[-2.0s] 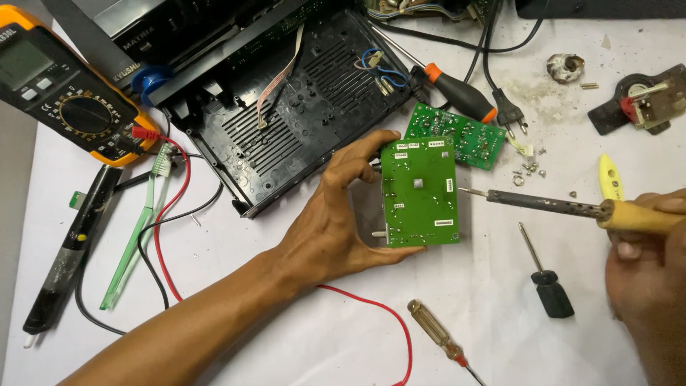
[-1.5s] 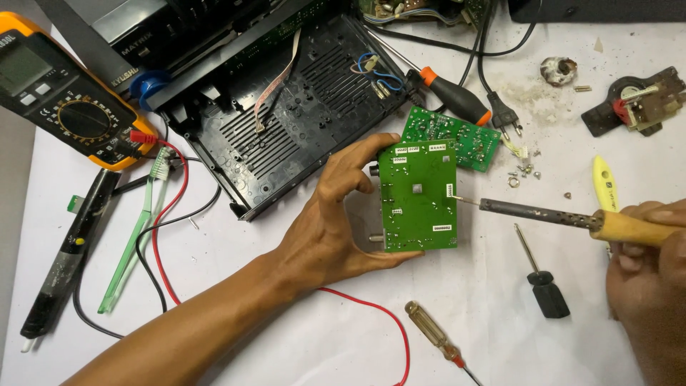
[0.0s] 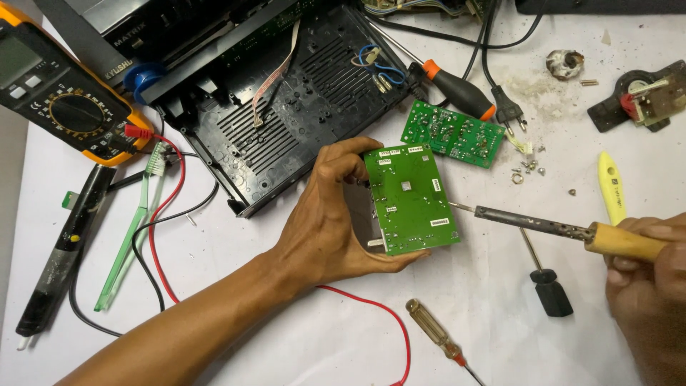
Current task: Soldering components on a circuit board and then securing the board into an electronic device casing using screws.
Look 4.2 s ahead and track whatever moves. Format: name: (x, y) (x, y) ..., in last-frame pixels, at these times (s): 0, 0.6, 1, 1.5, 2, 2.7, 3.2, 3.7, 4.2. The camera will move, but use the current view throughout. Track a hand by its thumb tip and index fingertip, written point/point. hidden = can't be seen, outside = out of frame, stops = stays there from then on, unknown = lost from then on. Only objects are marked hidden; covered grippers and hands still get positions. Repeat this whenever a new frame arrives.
left hand: (425, 257)/(360, 166) (424, 256)/(365, 169) (423, 257)/(366, 171) (423, 258)/(367, 170) (425, 257)/(365, 171) (424, 255)/(365, 173) (424, 257)/(366, 175) (424, 255)/(367, 174) (417, 257)/(397, 186)
right hand: (633, 249)/(645, 239) (634, 250)/(636, 232) (642, 241)/(636, 236) (646, 243)/(640, 237) (640, 243)/(639, 241) (640, 245)/(644, 242) (647, 250)/(646, 244) (663, 251)/(662, 247) (682, 248)/(665, 239)

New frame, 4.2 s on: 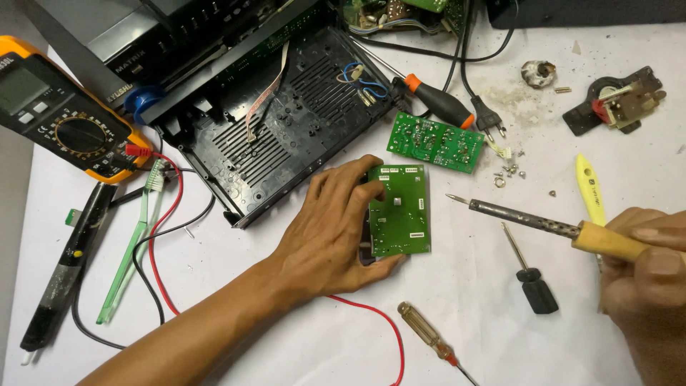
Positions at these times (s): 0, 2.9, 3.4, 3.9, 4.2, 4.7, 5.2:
soldering iron with wooden handle: (566, 231) hidden hidden (590, 176) (604, 186) (560, 216) (558, 224)
blue spool of solder wire: (144, 101) hidden (133, 97) (275, 154) (361, 218) (349, 244) (346, 246)
left hand: (404, 260)/(382, 194) (108, 117)/(138, 103) (88, 110)/(118, 81) (285, 156)/(286, 128) (394, 239)/(379, 208) (380, 235)/(363, 235) (383, 242)/(363, 236)

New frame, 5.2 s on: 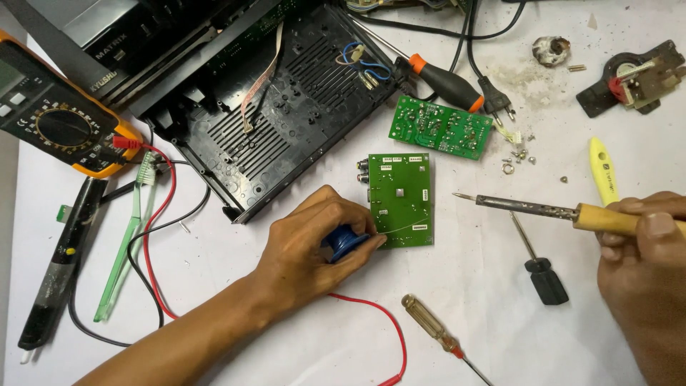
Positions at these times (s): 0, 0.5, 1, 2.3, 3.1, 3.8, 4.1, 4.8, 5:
soldering iron with wooden handle: (567, 213) (555, 230) (548, 238) (541, 238) stops
blue spool of solder wire: (345, 242) (342, 236) (342, 235) (342, 232) (341, 231) stops
left hand: (384, 238)/(362, 233) (381, 233)/(355, 231) (380, 233)/(357, 230) (380, 233)/(357, 228) (380, 232)/(358, 228) (379, 232)/(356, 225) (380, 232)/(357, 226) (379, 229)/(354, 223) (378, 231)/(352, 222)
right hand: (632, 226)/(624, 227) (618, 221)/(614, 234) (607, 233)/(606, 241) (598, 233)/(603, 240) (600, 237)/(605, 238) (598, 235)/(598, 238) stops

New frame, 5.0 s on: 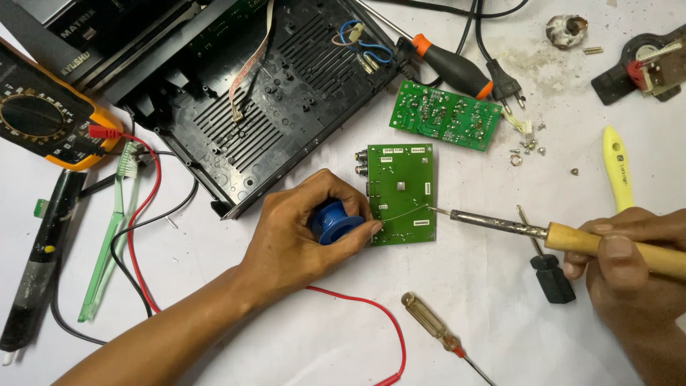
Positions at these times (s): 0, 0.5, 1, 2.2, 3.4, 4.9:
blue spool of solder wire: (336, 223) (337, 222) (337, 222) (339, 221) (333, 218) (323, 211)
left hand: (379, 228)/(351, 218) (380, 226)/(352, 217) (381, 226)/(353, 219) (381, 225)/(356, 217) (378, 223)/(347, 212) (366, 218)/(338, 206)
right hand: (611, 235)/(614, 238) (621, 224)/(613, 234) (617, 222)/(616, 230) (608, 223)/(588, 262) (634, 223)/(621, 232) (600, 227)/(602, 225)

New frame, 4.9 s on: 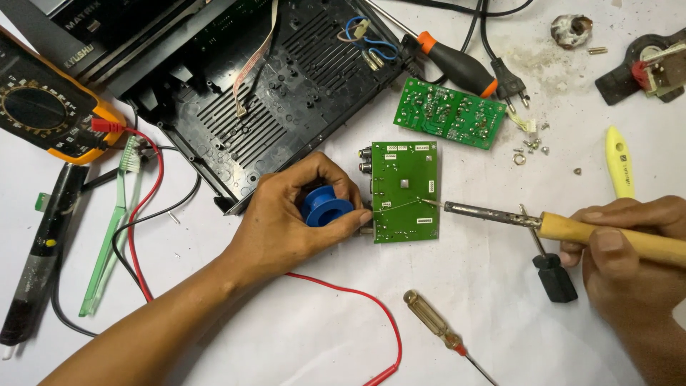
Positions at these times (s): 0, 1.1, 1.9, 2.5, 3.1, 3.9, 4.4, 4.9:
left hand: (369, 215)/(341, 203) (371, 215)/(343, 203) (371, 215)/(343, 203) (371, 213)/(343, 201) (371, 211)/(343, 199) (371, 213)/(343, 200) (371, 208)/(341, 198) (365, 202)/(337, 190)
right hand: (601, 228)/(604, 225) (597, 231)/(597, 225) (596, 232)/(596, 226) (606, 235)/(599, 236) (603, 228)/(601, 224) (596, 232)/(597, 223) (595, 227)/(595, 223) (619, 216)/(597, 231)

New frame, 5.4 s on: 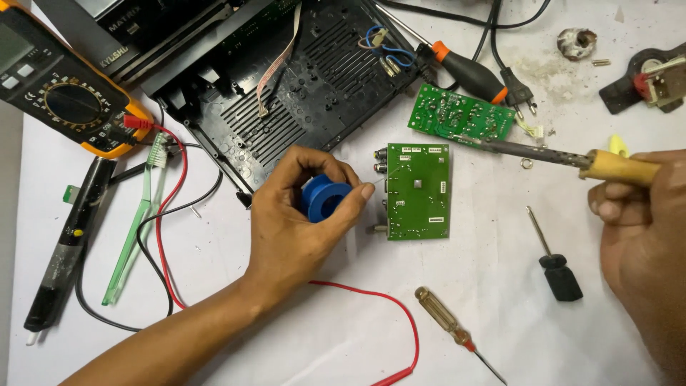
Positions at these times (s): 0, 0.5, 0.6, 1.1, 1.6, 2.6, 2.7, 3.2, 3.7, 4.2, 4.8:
soldering iron with wooden handle: (584, 163) (551, 178) (558, 179) (544, 178) (550, 186) (529, 191) (528, 193) (527, 194) (525, 196) (525, 195) (533, 192)
blue spool of solder wire: (327, 200) (330, 211) (333, 215) (331, 208) stops
left hand: (368, 190)/(337, 182) (369, 200)/(340, 195) (372, 203)/(344, 198) (368, 198)/(343, 192) stops
right hand: (672, 161)/(640, 163) (622, 174)/(617, 179) (625, 175)/(622, 180) (606, 183)/(591, 191) (612, 193)/(607, 191) (583, 191)/(587, 194) (580, 193)/(583, 194) (580, 194)/(582, 197) (579, 195)/(583, 197) (576, 198)/(582, 196) (589, 196)/(590, 195)

